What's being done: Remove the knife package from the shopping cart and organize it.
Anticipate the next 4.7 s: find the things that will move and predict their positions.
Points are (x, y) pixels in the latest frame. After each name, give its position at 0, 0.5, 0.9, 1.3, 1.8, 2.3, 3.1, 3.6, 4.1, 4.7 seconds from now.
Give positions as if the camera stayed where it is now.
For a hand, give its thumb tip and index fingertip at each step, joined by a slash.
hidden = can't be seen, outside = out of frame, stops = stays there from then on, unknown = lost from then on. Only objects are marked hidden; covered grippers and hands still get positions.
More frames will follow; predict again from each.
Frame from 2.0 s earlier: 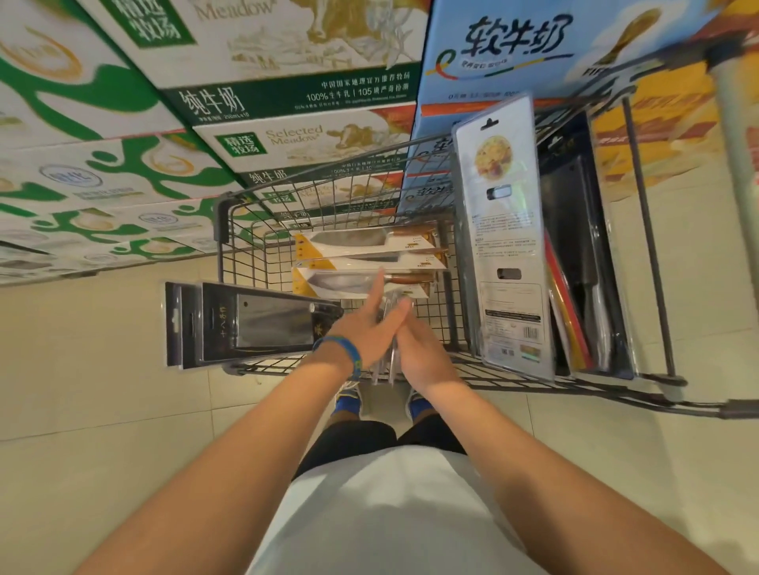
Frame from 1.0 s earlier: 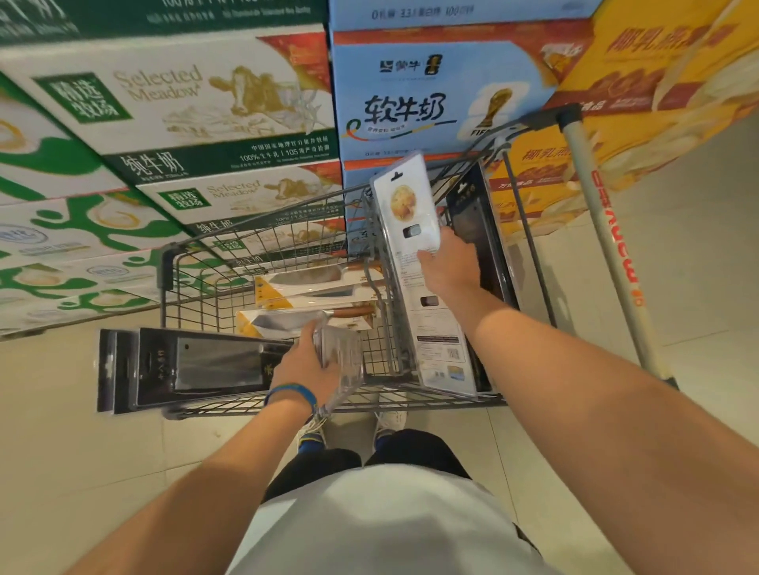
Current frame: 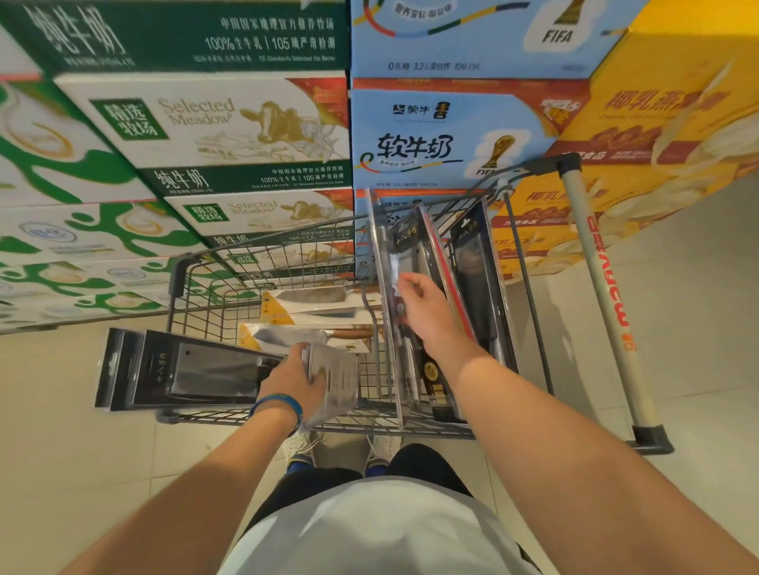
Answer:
stack of clear knife packages: (331, 381) (330, 379) (326, 379) (324, 380) (323, 381) (325, 380) (321, 385) (297, 385) (290, 385) (289, 385)
cleaver package with white back: (389, 302) (379, 296) (448, 235) (444, 284) (414, 301) (419, 298) (479, 110) (214, 88) (131, 155) (305, 316)
red-edged cleaver packages: (429, 296) (429, 296) (429, 296) (429, 296) (464, 354) (460, 346) (451, 225) hidden hidden (315, 325)
left hand: (321, 368)/(310, 347) (320, 370)/(309, 347) (312, 370)/(301, 344) (313, 367)/(306, 344) (312, 368)/(300, 343) (313, 368)/(302, 345) (305, 374)/(295, 347) (272, 373)/(255, 339) (261, 377)/(253, 343) (288, 381)/(287, 341)
right hand: (399, 279)/(398, 278) (381, 277)/(388, 294) (448, 202)/(459, 208) (437, 247)/(460, 248) (405, 277)/(427, 279) (408, 278)/(432, 288) (443, 125)/(444, 117) (186, 162)/(200, 135) (104, 234)/(106, 192) (295, 362)/(310, 337)

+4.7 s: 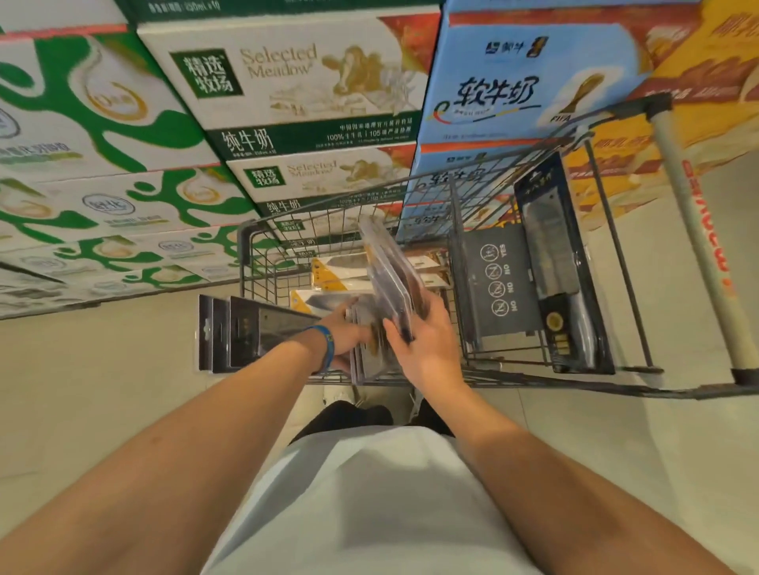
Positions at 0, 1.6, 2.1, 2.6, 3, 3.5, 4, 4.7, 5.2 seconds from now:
stack of clear knife packages: (369, 344) hidden (404, 293) (397, 312) (378, 331) (394, 344) (422, 330) (425, 326) (430, 332)
cleaver package with white back: (389, 275) (353, 296) (363, 300) (373, 305) (402, 263) (413, 264) (404, 258) (402, 249) (410, 190)
right hand: (387, 320)/(398, 295) (356, 337)/(354, 304) (386, 278)/(389, 298) (400, 307)/(402, 260) (421, 313)/(404, 301) (419, 293)/(417, 279) (423, 317)/(417, 325) (392, 232)/(405, 231) (419, 187)/(417, 173)

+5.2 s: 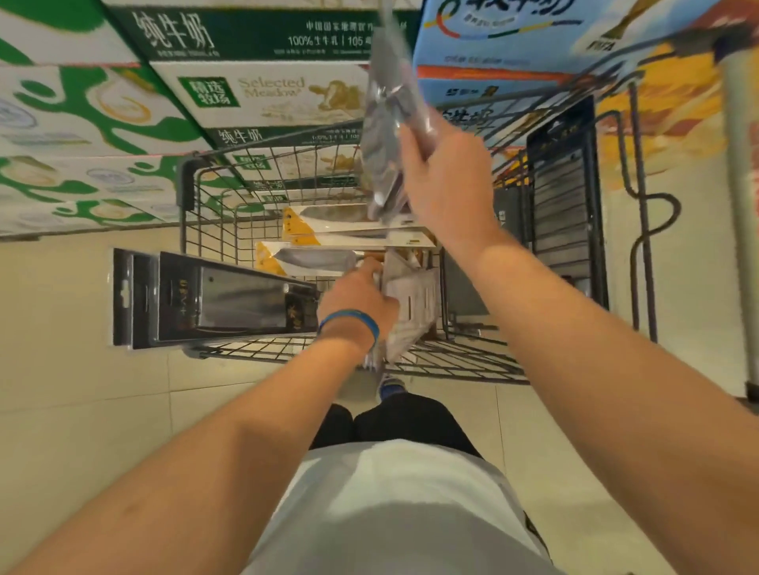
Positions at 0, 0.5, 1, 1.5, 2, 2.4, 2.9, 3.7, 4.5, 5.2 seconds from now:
stack of clear knife packages: (406, 308) (379, 320) (390, 327) (388, 316) (385, 314) (391, 312) (388, 315) (372, 329) (366, 324) (370, 342)
cleaver package with white back: (391, 124) (407, 302) (425, 294) (432, 305) (422, 304) (423, 304) (420, 312) (399, 318) hidden hidden
black cleaver package: (567, 207) (567, 207) (567, 207) (567, 207) (562, 236) (575, 230) outside (470, 208) (413, 271) (418, 297)
left hand: (385, 296)/(381, 268) (379, 297)/(375, 269) (426, 273)/(393, 269) (403, 290)/(378, 276) (399, 292)/(375, 279) (402, 291)/(383, 278) (393, 288)/(381, 282) (382, 284)/(373, 283) (382, 278)/(363, 272) (389, 294)/(365, 271)
right hand: (405, 122)/(405, 102) (404, 321)/(423, 276) (402, 343)/(414, 290) (694, 172)/(672, 165) (560, 209)/(603, 176) (585, 203)/(596, 207) unknown

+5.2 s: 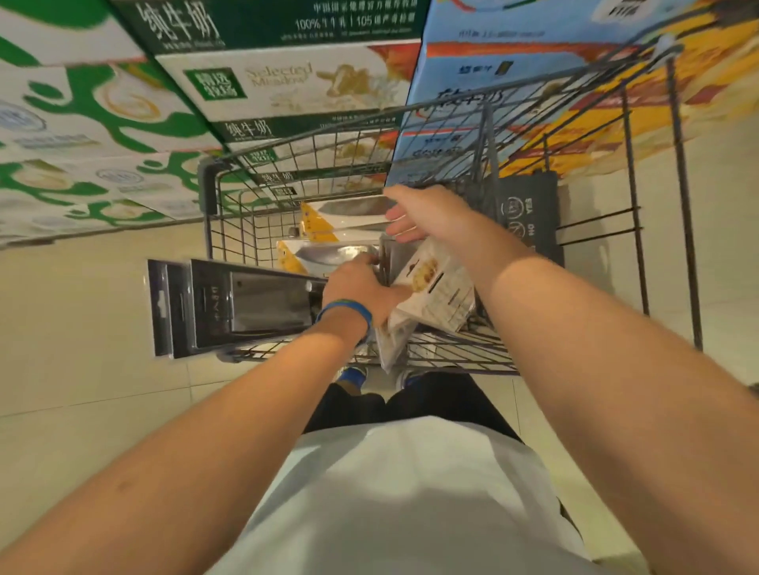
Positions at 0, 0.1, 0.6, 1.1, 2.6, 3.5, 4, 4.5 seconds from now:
stack of clear knife packages: (391, 332) (390, 335) (397, 329) (389, 325) (512, 329) (502, 322) (503, 336) (492, 330)
black cleaver package: (436, 285) (436, 294) (444, 301) (460, 301) (705, 340) outside outside outside
folding cart child seat with grey flap: (519, 219) (519, 219) (521, 245) (522, 241) (647, 264) stops
left hand: (409, 283)/(382, 261) (419, 283)/(389, 250) (399, 280)/(389, 232) (394, 281)/(383, 234) (535, 317)/(522, 284) (523, 293)/(506, 270) (541, 307)/(507, 277) (509, 323)/(497, 280)
right hand: (380, 189)/(384, 220) (390, 192)/(384, 222) (459, 286)/(479, 263) (478, 296)/(507, 250) (546, 256)/(521, 273) (576, 282)/(579, 281) (483, 264)/(487, 269) (503, 311)/(487, 286)

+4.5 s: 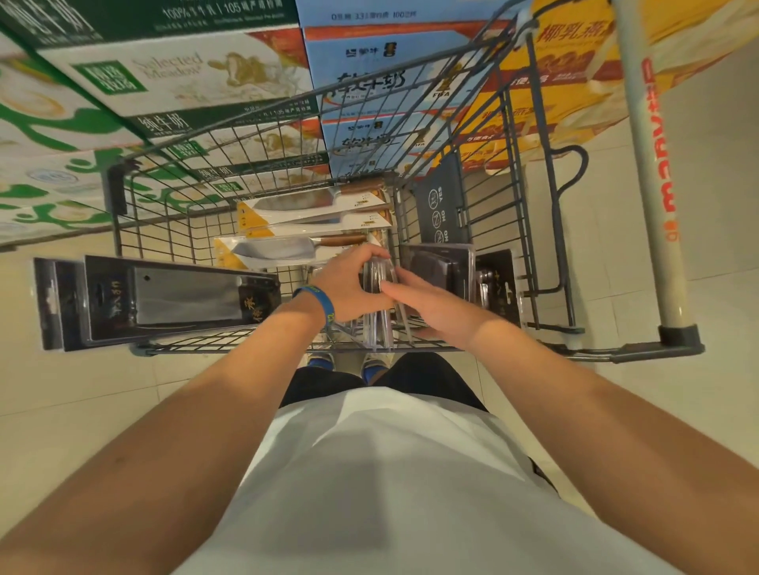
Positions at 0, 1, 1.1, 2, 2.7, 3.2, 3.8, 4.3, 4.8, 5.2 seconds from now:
stack of clear knife packages: (379, 302) (382, 298) (395, 298) (375, 291) (378, 287) (380, 286) (354, 295) (364, 294) (416, 295) (413, 293)
black cleaver package: (492, 287) (492, 287) (492, 287) (419, 167) (439, 224) (436, 264) (411, 260) (393, 265) (485, 254) (495, 289)
left hand: (393, 294)/(389, 255) (393, 272)/(390, 242) (409, 271)/(398, 245) (379, 272)/(370, 238) (378, 266)/(372, 238) (392, 273)/(384, 238) (336, 289)/(343, 244) (381, 286)/(380, 244) (415, 269)/(423, 241) (414, 273)/(398, 244)
right hand: (378, 281)/(380, 262) (400, 252)/(396, 269) (412, 246)/(396, 271) (420, 121)/(445, 119) (459, 247)/(470, 224) (443, 302)/(463, 247) (413, 305)/(423, 256) (381, 296)/(391, 269) (466, 267)/(497, 299) (433, 217)/(460, 231)

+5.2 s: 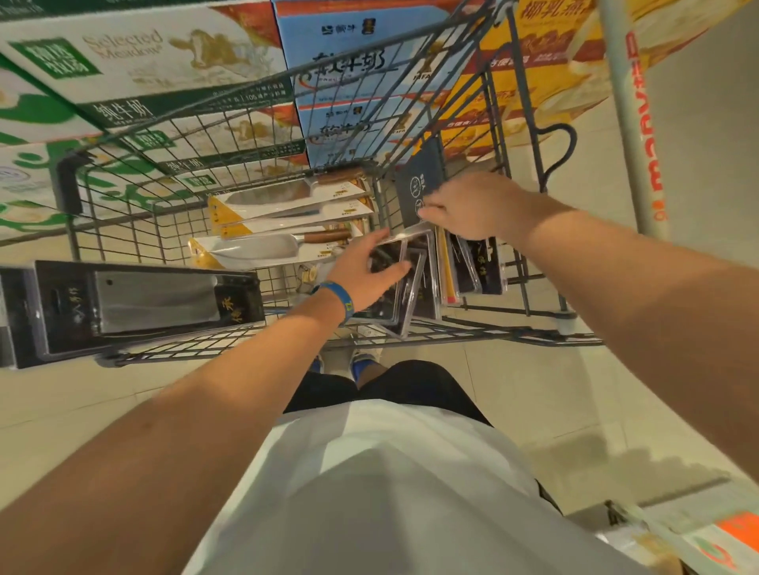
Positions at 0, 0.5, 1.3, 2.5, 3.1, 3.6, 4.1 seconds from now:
stack of clear knife packages: (403, 285) (401, 293) (342, 271) stops
yellow and white knife package: (273, 248) (273, 248) (267, 244) (247, 230) (216, 223) (201, 226) (32, 132)
yellow and white knife package: (285, 194) (285, 194) (280, 194) (283, 200) (291, 205) (285, 196) (257, 108)
left hand: (405, 264)/(386, 234) (412, 306)/(382, 249) (258, 269)/(263, 279) (247, 230)/(243, 234) (221, 219)/(218, 232) (196, 227)/(194, 242) (13, 108)/(65, 126)
right hand: (423, 204)/(450, 218) (408, 213)/(451, 232) (325, 212)/(336, 219) (328, 197)/(321, 169) (325, 213)/(313, 188) (284, 205)/(302, 171) (216, 146)/(291, 150)

